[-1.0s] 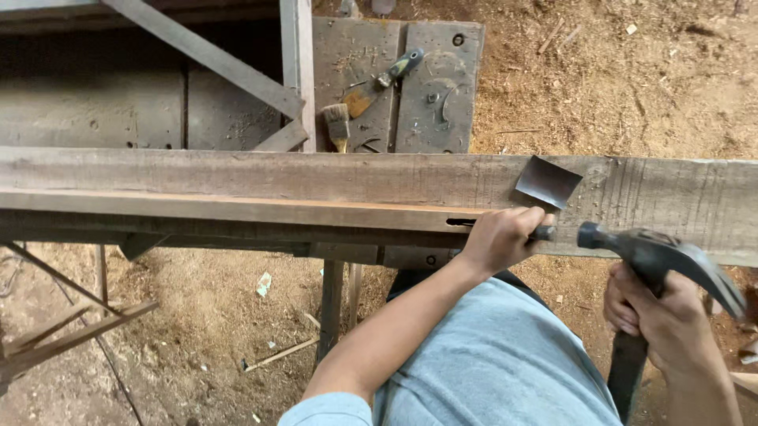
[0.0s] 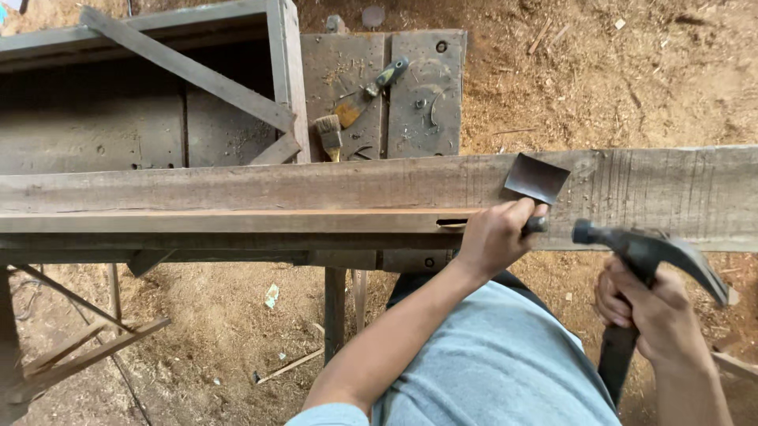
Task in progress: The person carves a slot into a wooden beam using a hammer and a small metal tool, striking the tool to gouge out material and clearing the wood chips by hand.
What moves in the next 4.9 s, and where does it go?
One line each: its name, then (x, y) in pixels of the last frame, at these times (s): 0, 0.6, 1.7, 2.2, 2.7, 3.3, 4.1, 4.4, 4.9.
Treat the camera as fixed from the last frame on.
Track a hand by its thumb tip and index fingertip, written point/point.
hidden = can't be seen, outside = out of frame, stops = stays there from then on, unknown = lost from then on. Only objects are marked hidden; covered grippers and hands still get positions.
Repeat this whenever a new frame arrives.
claw hammer with black handle: (630, 296) (622, 294) (614, 295) (618, 312) (606, 302) (596, 333) (601, 311) (612, 312) (597, 329)
small metal chisel: (503, 224) (498, 225) (501, 230) (490, 234) (507, 218) (504, 242) (503, 227) (502, 234) (494, 244)
left hand: (539, 220)/(533, 213) (539, 219)/(523, 223) (544, 224)/(531, 227) (530, 236)/(524, 235) (546, 208)/(538, 209) (545, 244)/(533, 247) (546, 224)/(532, 223) (545, 232)/(532, 234) (530, 247)/(523, 246)
right hand: (601, 262)/(601, 280) (594, 261)/(596, 276) (599, 263)/(600, 283) (595, 283)/(593, 296) (601, 259)/(602, 284) (592, 293)/(591, 314) (591, 271)/(592, 297) (605, 267)/(604, 294) (583, 294)/(582, 313)

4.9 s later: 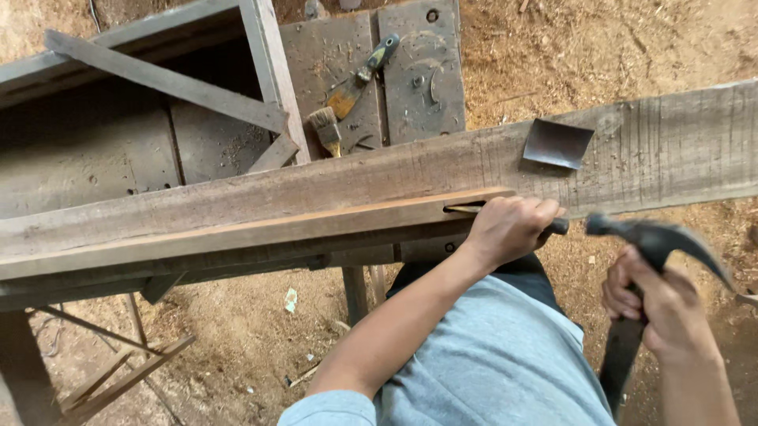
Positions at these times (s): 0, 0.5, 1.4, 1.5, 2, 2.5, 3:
claw hammer with black handle: (636, 292) (700, 294) (672, 286) (661, 289) (651, 266) (710, 234) (674, 201)
small metal chisel: (512, 218) (561, 219) (545, 203) (523, 199) (509, 204) (605, 162) (607, 189)
left hand: (551, 216)/(544, 216) (618, 226)/(604, 216) (588, 194)/(579, 189) (575, 196)/(561, 191) (548, 211)/(540, 199) (620, 169)/(607, 131) (632, 141)/(606, 119)
right hand: (615, 258)/(617, 277) (699, 250)/(697, 278) (662, 242)/(666, 266) (648, 257)/(644, 268) (594, 254)/(598, 247) (657, 206)/(674, 186) (647, 172)/(679, 161)

